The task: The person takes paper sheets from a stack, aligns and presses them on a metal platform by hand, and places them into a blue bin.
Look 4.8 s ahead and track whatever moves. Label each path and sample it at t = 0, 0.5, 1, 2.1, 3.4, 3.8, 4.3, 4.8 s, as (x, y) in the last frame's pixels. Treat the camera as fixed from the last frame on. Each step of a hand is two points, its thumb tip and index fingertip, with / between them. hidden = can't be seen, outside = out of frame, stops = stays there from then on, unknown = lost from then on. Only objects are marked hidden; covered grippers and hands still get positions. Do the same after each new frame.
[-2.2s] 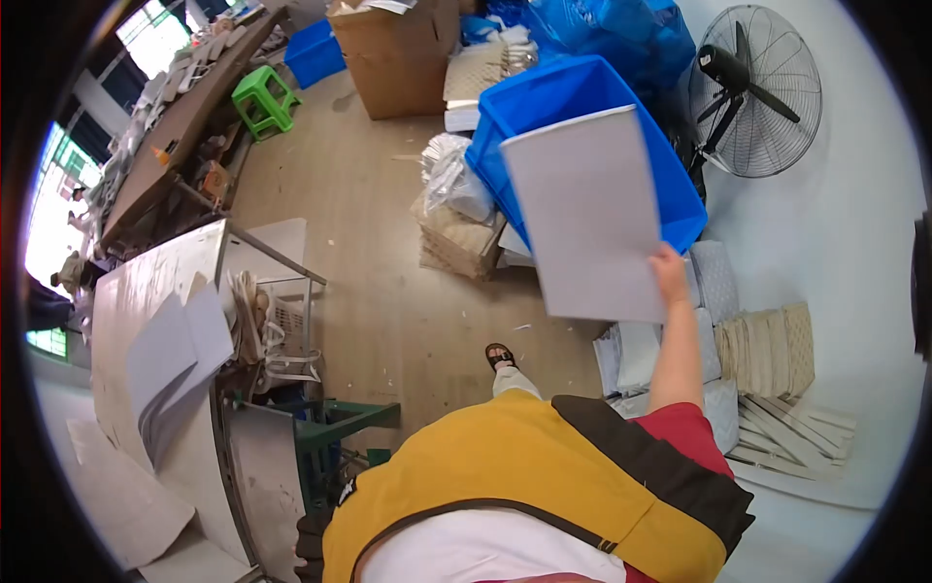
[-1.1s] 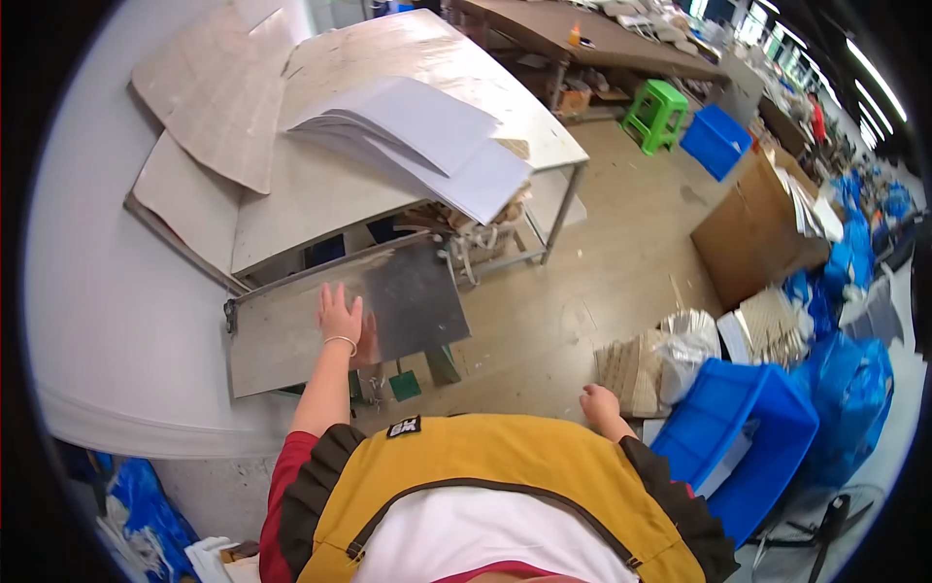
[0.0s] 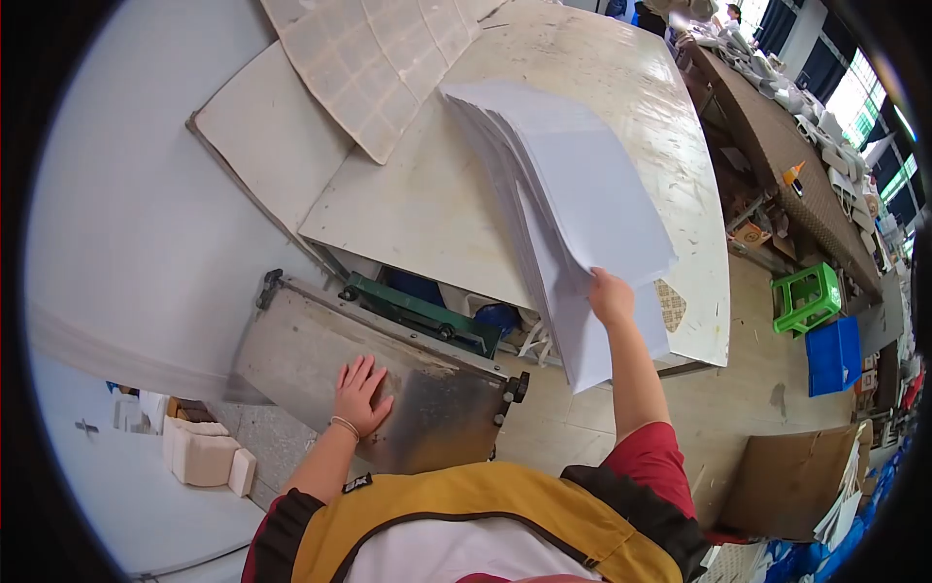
white paper sheet: (590, 187) (699, 206) (460, 420) (380, 417) (376, 415) (381, 414) (366, 427) (367, 430)
right hand: (599, 277)/(602, 273) (736, 267)/(734, 260) (397, 471)/(388, 461) (384, 380)/(415, 362) (383, 381)/(408, 365) (382, 384)/(409, 365) (347, 395)/(371, 375) (401, 436)/(431, 426)

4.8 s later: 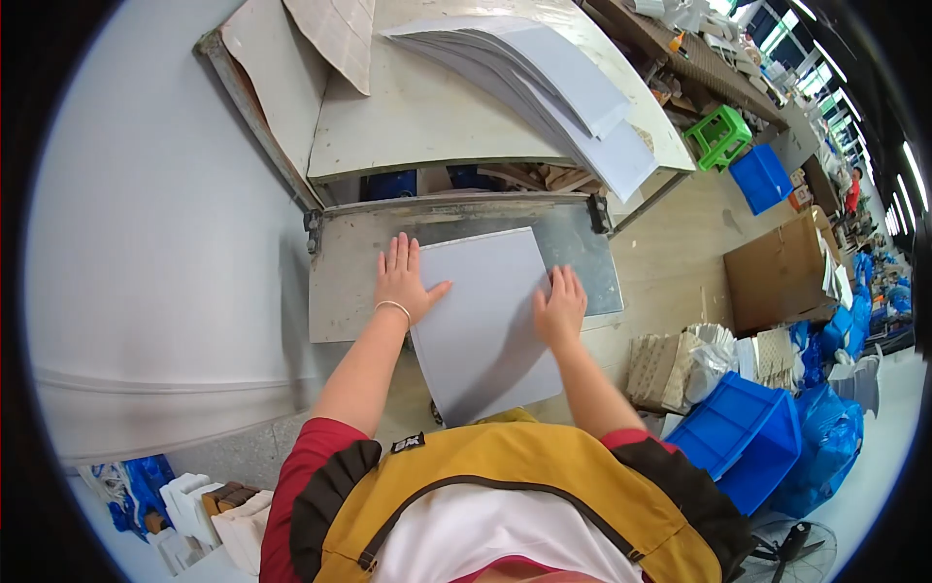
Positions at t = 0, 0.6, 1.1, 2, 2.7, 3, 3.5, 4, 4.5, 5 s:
white paper sheet: (485, 321) (517, 255) (483, 304) (481, 298) (483, 299) (482, 305) (484, 332) (482, 323) (498, 333) (729, 421)
left hand: (445, 283)/(410, 240) (357, 251)/(368, 238) (438, 279)/(427, 248) (461, 251)/(444, 217) (460, 250)/(440, 218) (460, 251)/(441, 220) (454, 271)/(437, 234) (454, 277)/(431, 234) (451, 282)/(423, 252) (507, 325)/(487, 294)
right hand: (536, 287)/(558, 259) (454, 262)/(452, 263) (499, 253)/(512, 222) (495, 242)/(511, 211) (496, 241)/(510, 211) (498, 243)/(512, 212) (496, 272)/(510, 239) (515, 255)/(533, 227) (544, 365)/(554, 349) (729, 470)/(728, 464)

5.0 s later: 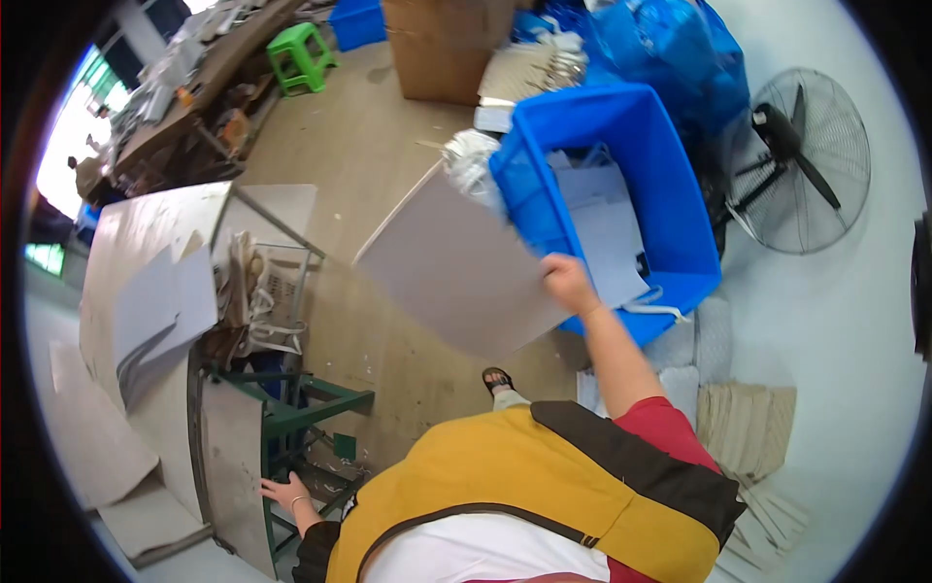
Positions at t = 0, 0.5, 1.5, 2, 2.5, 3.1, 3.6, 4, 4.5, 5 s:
white paper sheet: (463, 267) (626, 248) hidden hidden hidden hidden hidden hidden hidden hidden
white paper sheet: (146, 306) (146, 306) (146, 306) (146, 306) (156, 311) (152, 314) (154, 313) (138, 324) (103, 342) (131, 429)
thin bunch of white paper sheets: hidden hidden hidden hidden (158, 312) (155, 314) (156, 313) (141, 322) (106, 334) (133, 426)
left hand: (285, 469)/(260, 475) (366, 429)/(346, 411) (137, 531)/(109, 474) (79, 377)/(79, 338) (199, 442)/(192, 446) unknown
right hand: (549, 281)/(539, 280) (670, 246)/(681, 229) (276, 316)/(278, 315) (157, 309)/(149, 290) (149, 281)/(150, 261) (146, 288)/(146, 268) (145, 284)/(148, 270) (124, 294)/(124, 288) (95, 311)/(90, 306) (118, 397)/(117, 385)

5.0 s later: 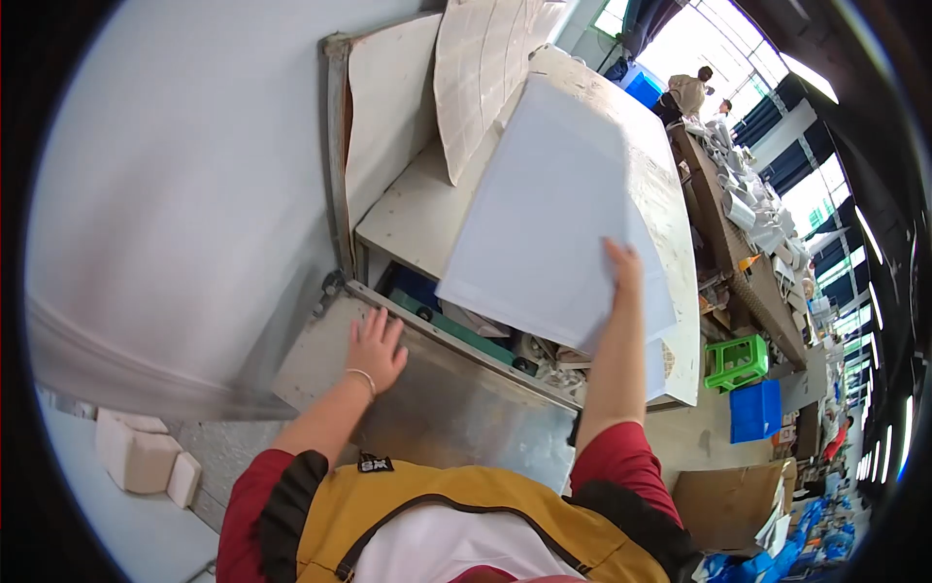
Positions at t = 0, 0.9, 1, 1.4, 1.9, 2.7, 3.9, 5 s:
white paper sheet: (542, 219) (490, 222) (489, 219) (506, 208) (509, 335) (462, 472) (435, 447) (431, 449)
thin bunch of white paper sheets: (542, 222) (483, 239) (483, 239) (478, 248) (481, 233) (474, 241) stops
left hand: (399, 347)/(393, 320) (404, 339)/(399, 314) (422, 312)/(419, 292) (466, 234)/(463, 212) (467, 215)/(464, 207) (447, 451)/(459, 416) (439, 419)/(446, 382) (442, 388)/(440, 348)
right hand: (602, 244)/(607, 239) (467, 279)/(467, 281) (475, 280)/(476, 283) (535, 304)/(535, 302) (539, 446)/(527, 422) (497, 442)/(519, 419) unknown

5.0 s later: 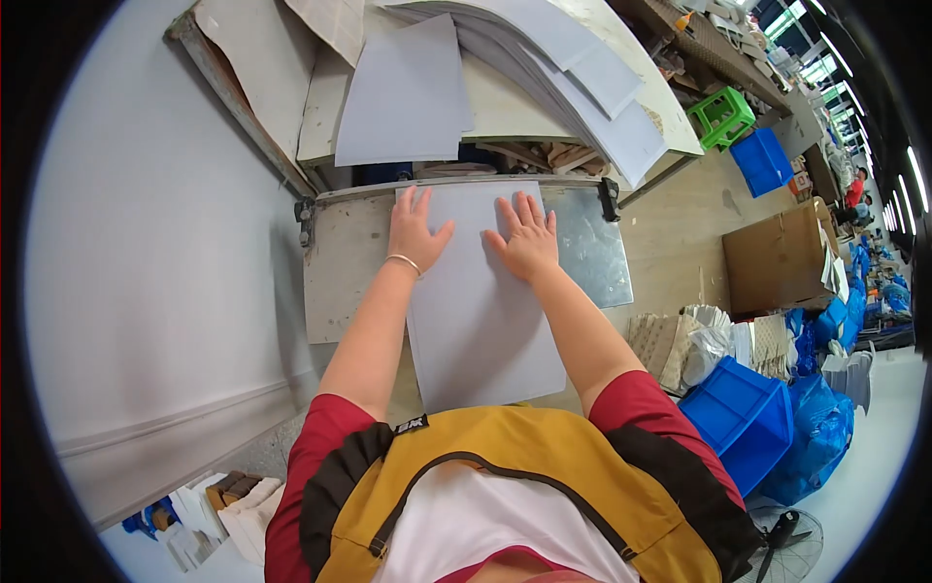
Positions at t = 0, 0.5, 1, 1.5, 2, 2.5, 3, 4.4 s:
white paper sheet: (479, 291) (479, 291) (476, 295) (480, 306) (468, 307) (486, 303) (486, 281) (473, 291)
left hand: (454, 228)/(430, 193) (445, 240)/(424, 201) (446, 242)/(421, 205) (444, 252)/(420, 215) (437, 267)/(412, 219) (438, 268)/(403, 223) (413, 253)/(400, 221) (460, 242)/(451, 204)

